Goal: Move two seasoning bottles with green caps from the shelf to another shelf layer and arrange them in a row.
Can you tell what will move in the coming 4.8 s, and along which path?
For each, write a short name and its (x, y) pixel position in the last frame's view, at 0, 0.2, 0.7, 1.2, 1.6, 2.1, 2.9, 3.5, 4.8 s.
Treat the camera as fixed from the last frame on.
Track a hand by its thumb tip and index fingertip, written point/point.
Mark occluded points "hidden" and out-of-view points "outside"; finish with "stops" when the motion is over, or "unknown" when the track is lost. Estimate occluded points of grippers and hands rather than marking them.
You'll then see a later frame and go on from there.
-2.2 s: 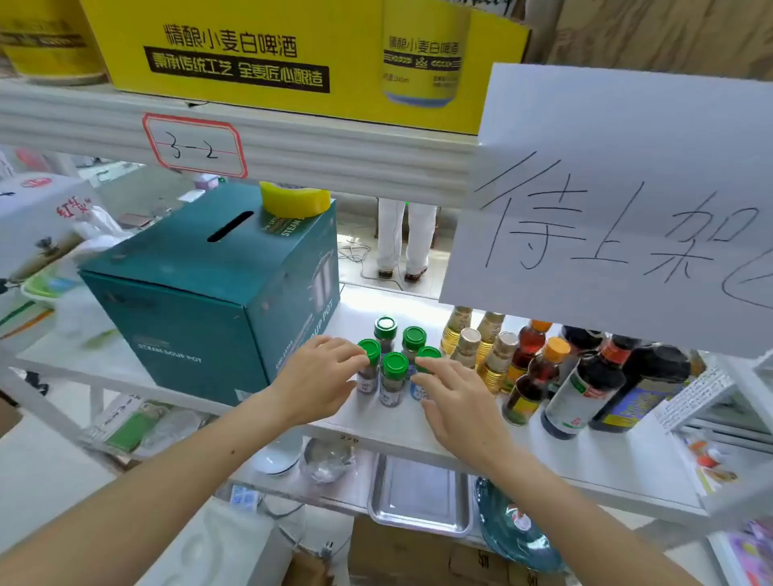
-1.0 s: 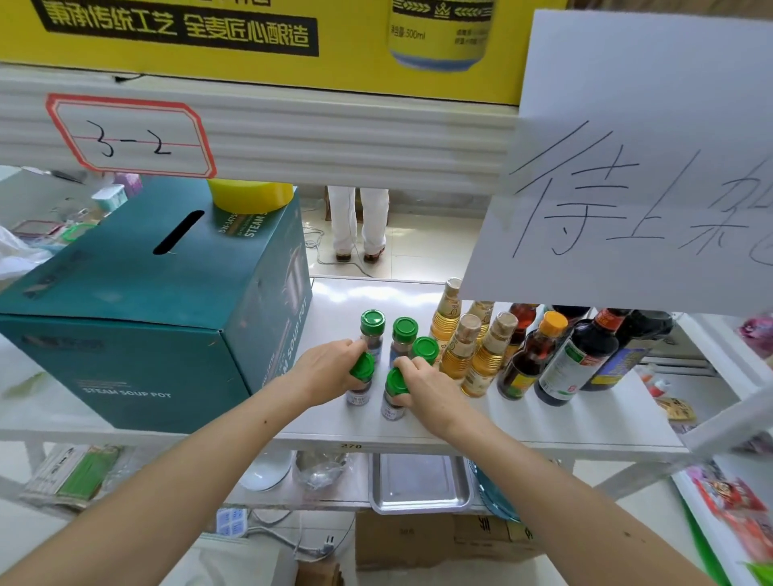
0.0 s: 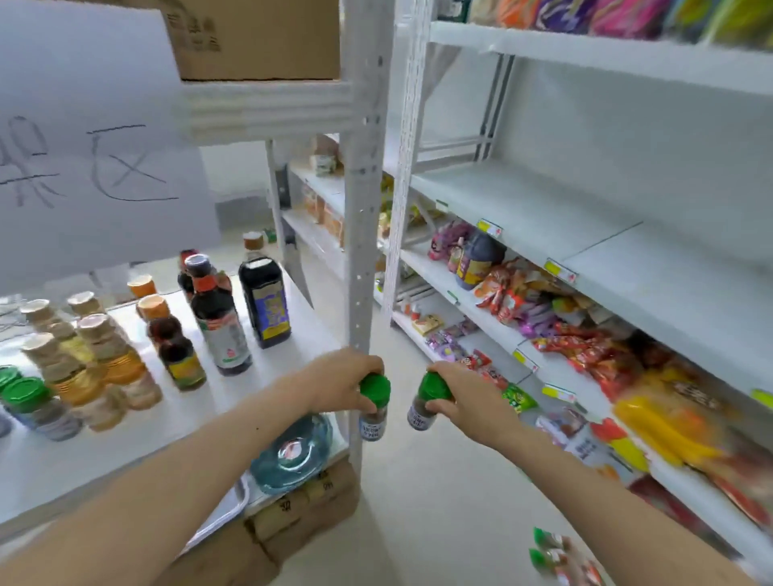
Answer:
green-capped seasoning bottle: (374, 407) (456, 383) (583, 300) (657, 278) (681, 275) (687, 279) (686, 281) (686, 281) (708, 272)
green-capped seasoning bottle: (429, 401) (514, 384) (645, 307) (711, 277) (725, 267) (719, 272) (719, 267) (722, 259) (728, 257)
left hand: (378, 407)/(380, 374) (463, 381)/(463, 354) (588, 296)/(594, 279) (662, 270)/(673, 256) (686, 266)/(695, 255) (697, 270)/(712, 256) (726, 230)/(722, 259) (731, 227)/(720, 250) (720, 250)/(703, 274)
right hand: (425, 402)/(427, 373) (510, 384)/(513, 356) (643, 305)/(653, 289) (712, 276)/(723, 261) (725, 267)/(732, 254) (720, 268)/(724, 255) (730, 252)/(731, 256) (737, 241)/(737, 248) (722, 251)/(708, 272)

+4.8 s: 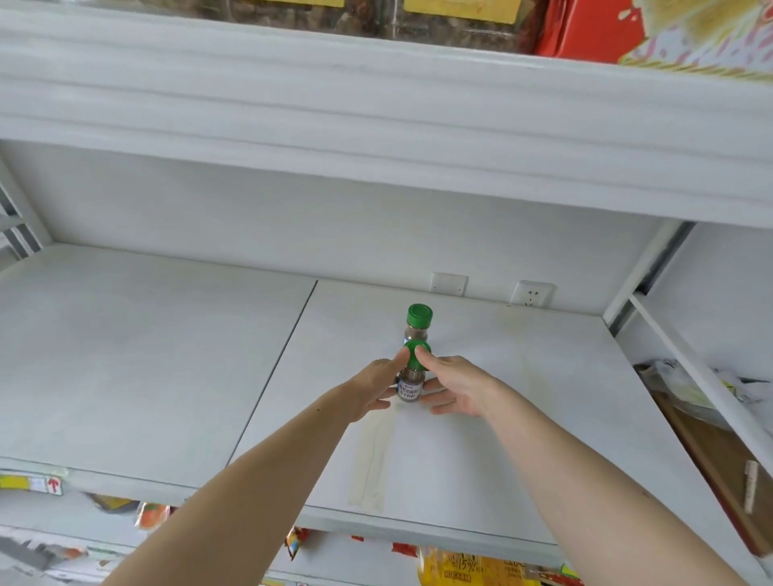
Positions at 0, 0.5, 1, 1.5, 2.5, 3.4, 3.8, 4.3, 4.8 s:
green-capped seasoning bottle: (413, 371) (415, 354) stops
left hand: (410, 345)/(409, 369) (406, 324)/(401, 348) (403, 318)/(431, 338) (400, 321)/(409, 335) (274, 537)/(268, 538) unknown
right hand: (413, 346)/(414, 370) (425, 320)/(422, 353) (441, 318)/(411, 343) (445, 324)/(426, 350) (322, 524)/(322, 535) unknown

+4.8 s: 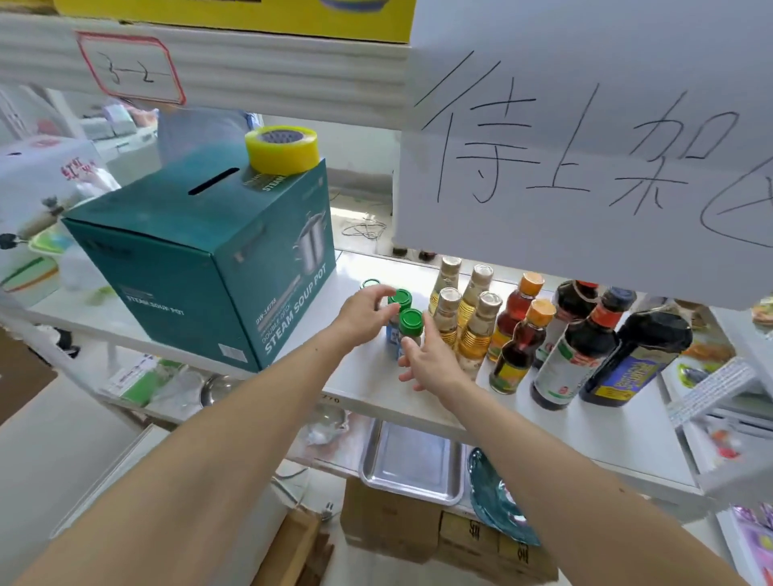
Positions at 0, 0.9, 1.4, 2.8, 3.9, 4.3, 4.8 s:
green-capped seasoning bottle: (397, 317) (398, 319) (387, 343) (686, 550) hidden hidden hidden
green-capped seasoning bottle: (409, 335) (407, 341) (404, 363) outside hidden hidden hidden
left hand: (398, 306)/(398, 296) (398, 304)/(410, 292) (385, 326)/(399, 310) (737, 566)/(739, 512) unknown
right hand: (403, 336)/(421, 306) (394, 328)/(410, 321) (390, 349)/(412, 338) outside unknown

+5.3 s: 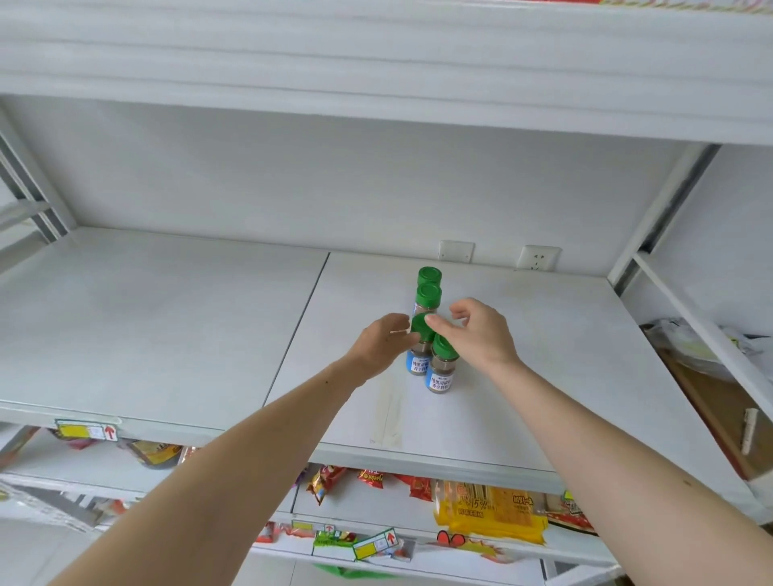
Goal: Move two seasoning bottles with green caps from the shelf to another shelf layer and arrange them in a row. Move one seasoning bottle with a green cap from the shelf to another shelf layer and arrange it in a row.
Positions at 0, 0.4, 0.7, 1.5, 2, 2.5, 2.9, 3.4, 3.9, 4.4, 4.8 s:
green-capped seasoning bottle: (420, 346) (422, 345) (423, 333) (426, 324) stops
green-capped seasoning bottle: (442, 365) (442, 365) (442, 365) (442, 366) (425, 355) stops
left hand: (419, 338)/(411, 334) (409, 330)/(413, 346) (412, 320)/(418, 335) (415, 332)/(416, 346) (406, 346)/(408, 360) (408, 347)/(414, 360) (410, 348)/(411, 360) (397, 369)/(395, 370) (261, 579)/(263, 572) unknown
right hand: (428, 317)/(448, 315) (415, 330)/(435, 331) (415, 315)/(445, 315) (420, 346)/(452, 335) (415, 336)/(440, 323) (407, 335)/(440, 323) (408, 340)/(445, 329) (436, 406)/(446, 382) (313, 579)/(301, 579) unknown

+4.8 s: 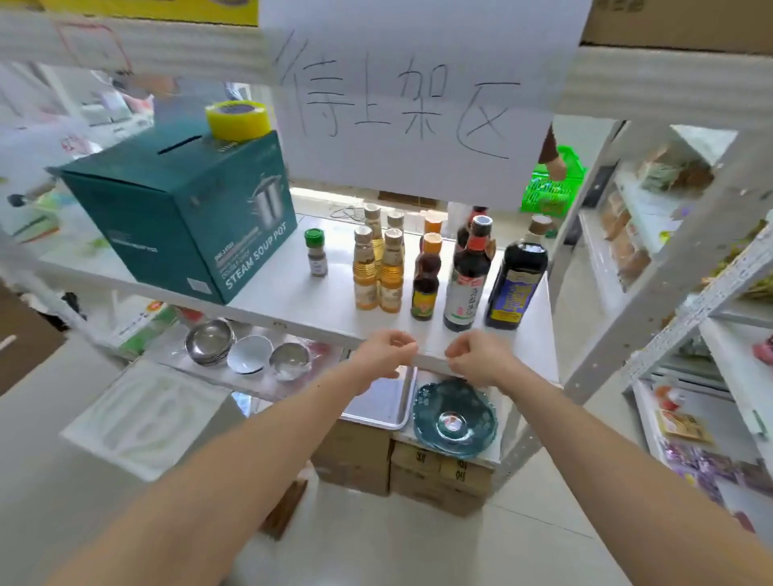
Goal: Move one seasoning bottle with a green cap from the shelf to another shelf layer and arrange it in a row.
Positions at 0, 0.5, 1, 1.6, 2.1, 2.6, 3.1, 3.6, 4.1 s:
green-capped seasoning bottle: (316, 253) (316, 253) (313, 254) (314, 257) (305, 267) (402, 334) (695, 488) outside outside
left hand: (418, 345)/(417, 345) (296, 283)/(297, 284) (290, 281)/(284, 283) (290, 287)/(287, 293) (296, 288)/(296, 274) (378, 364)/(385, 348) (658, 524)/(657, 495) outside outside
right hand: (452, 362)/(444, 358) (317, 242)/(315, 242) (301, 239)/(301, 222) (309, 242)/(309, 233) (295, 244)/(298, 231) (391, 313)/(406, 294) (729, 481)/(751, 464) outside outside

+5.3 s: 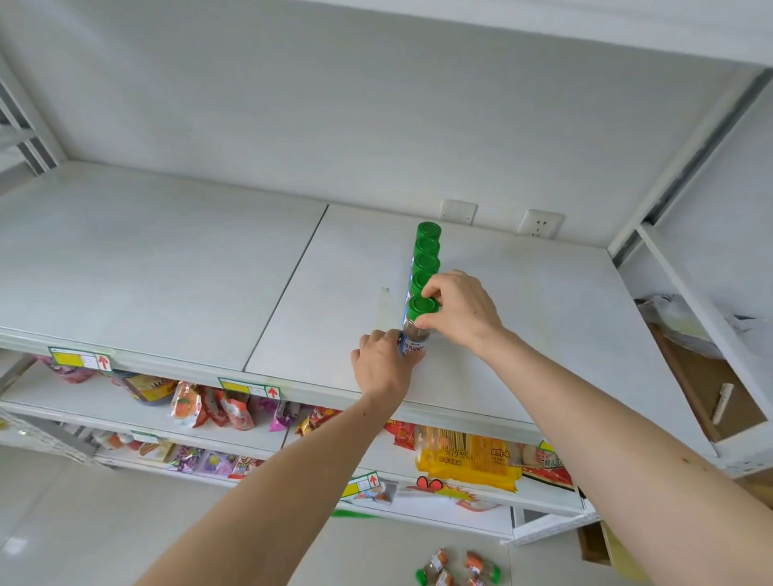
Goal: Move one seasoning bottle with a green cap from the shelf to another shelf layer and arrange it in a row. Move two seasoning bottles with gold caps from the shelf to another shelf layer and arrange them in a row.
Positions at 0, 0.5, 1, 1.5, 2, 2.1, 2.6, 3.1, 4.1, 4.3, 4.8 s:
left hand: (417, 344)/(399, 337) (418, 347)/(397, 330) (416, 343)/(395, 334) (394, 355)/(375, 335) (338, 403)/(328, 388) (314, 428)/(306, 414) outside unknown
right hand: (418, 322)/(424, 296) (421, 324)/(426, 299) (421, 322)/(428, 297) (429, 338)/(444, 309) (401, 389)/(404, 365) (381, 408)/(381, 384) outside unknown

